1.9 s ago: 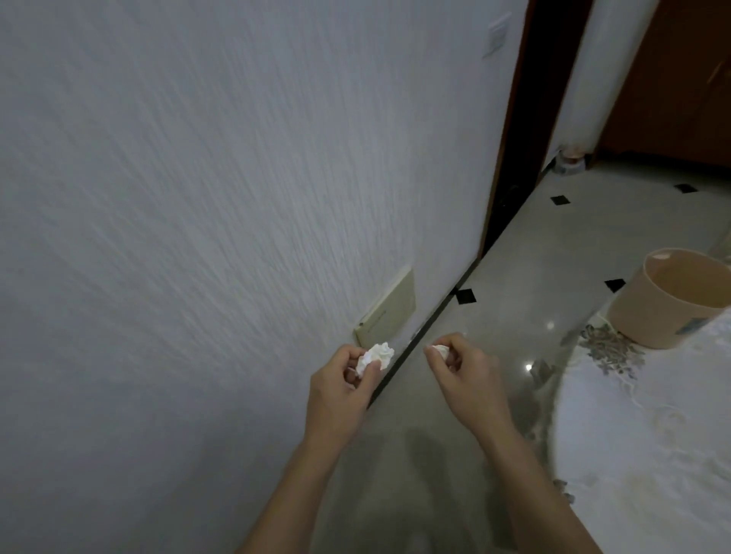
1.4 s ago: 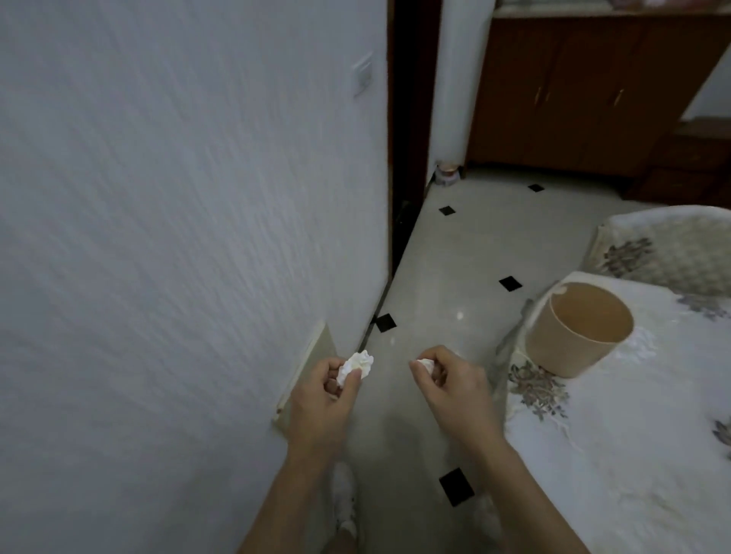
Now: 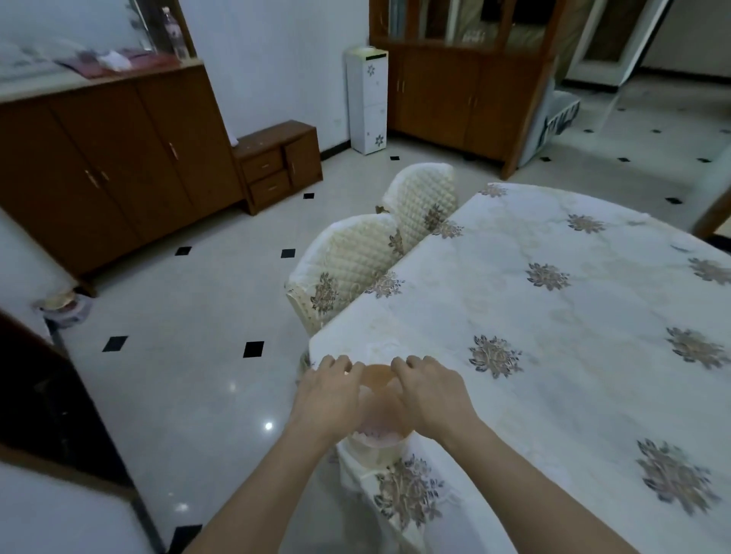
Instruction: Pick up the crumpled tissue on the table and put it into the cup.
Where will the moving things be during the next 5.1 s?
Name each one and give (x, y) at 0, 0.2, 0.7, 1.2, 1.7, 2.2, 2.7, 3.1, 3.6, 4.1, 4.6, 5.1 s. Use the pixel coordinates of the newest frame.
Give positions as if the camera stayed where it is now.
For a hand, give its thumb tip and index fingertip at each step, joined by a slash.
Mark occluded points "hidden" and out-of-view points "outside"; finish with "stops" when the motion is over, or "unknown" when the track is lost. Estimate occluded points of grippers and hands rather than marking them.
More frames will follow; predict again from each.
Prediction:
left hand: (373, 392)/(360, 373) (378, 394)/(366, 355) (357, 381)/(341, 353) (227, 412)/(203, 388) (96, 432)/(67, 418) (52, 315)/(42, 302) (86, 247)/(81, 235) (144, 184)/(140, 177) (226, 158)/(226, 152) (287, 123)/(289, 117) (343, 119)/(349, 114) (413, 109)/(419, 104)
right hand: (390, 384)/(401, 379) (396, 394)/(402, 370) (392, 383)/(395, 354) (280, 380)/(275, 345) (158, 387)/(155, 357) (107, 291)/(109, 270) (128, 240)/(135, 224) (176, 185)/(184, 174) (248, 162)/(256, 155) (298, 128)/(307, 125) (351, 125)/(362, 123) (420, 114)/(432, 113)

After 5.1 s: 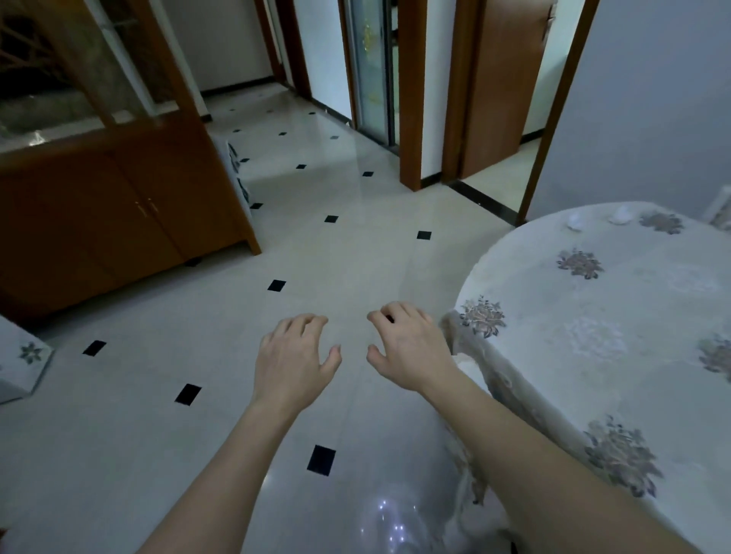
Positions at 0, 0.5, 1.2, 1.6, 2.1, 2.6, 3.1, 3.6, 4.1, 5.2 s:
left hand: (333, 350)/(320, 327) (359, 265)/(351, 250) (361, 168)/(361, 161) (401, 149)/(402, 143) (478, 120)/(480, 114) (566, 127)/(574, 124) (642, 134)/(659, 134) (630, 173)/(640, 174) (628, 202)/(645, 209) (618, 206)/(620, 206)
right hand: (371, 349)/(376, 321) (392, 271)/(396, 257) (387, 177)/(397, 170) (426, 162)/(436, 156) (493, 130)/(503, 126) (575, 148)/(589, 148) (623, 164)/(643, 167) (590, 196)/(607, 207) (579, 205)/(578, 227) (586, 214)/(581, 221)

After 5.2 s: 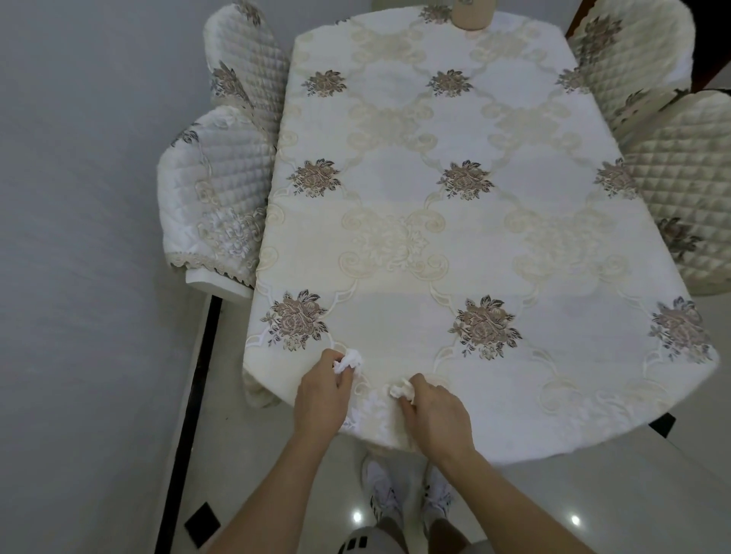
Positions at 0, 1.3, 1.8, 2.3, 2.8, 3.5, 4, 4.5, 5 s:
crumpled white tissue: (348, 361) (427, 280) (614, 355) outside outside outside outside outside outside
crumpled white tissue: (401, 390) (556, 292) outside outside outside outside outside outside outside
left hand: (348, 367)/(345, 366) (438, 285)/(447, 300) (636, 370)/(632, 384) outside outside outside outside outside outside
right hand: (400, 395)/(410, 393) (548, 291)/(546, 308) outside outside outside outside outside outside outside

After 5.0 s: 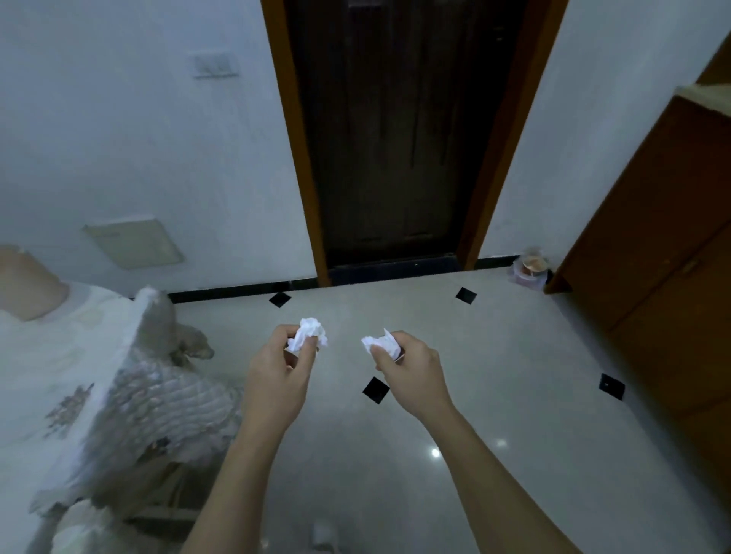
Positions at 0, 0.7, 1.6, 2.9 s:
crumpled white tissue: (307, 335) (198, 219) (158, 154) outside
crumpled white tissue: (384, 344) (261, 217) (196, 149) outside
left hand: (310, 339)/(313, 347) (200, 220)/(201, 226) (162, 155)/(162, 157) outside
right hand: (373, 346)/(388, 367) (254, 218)/(258, 224) (190, 146)/(197, 158) outside

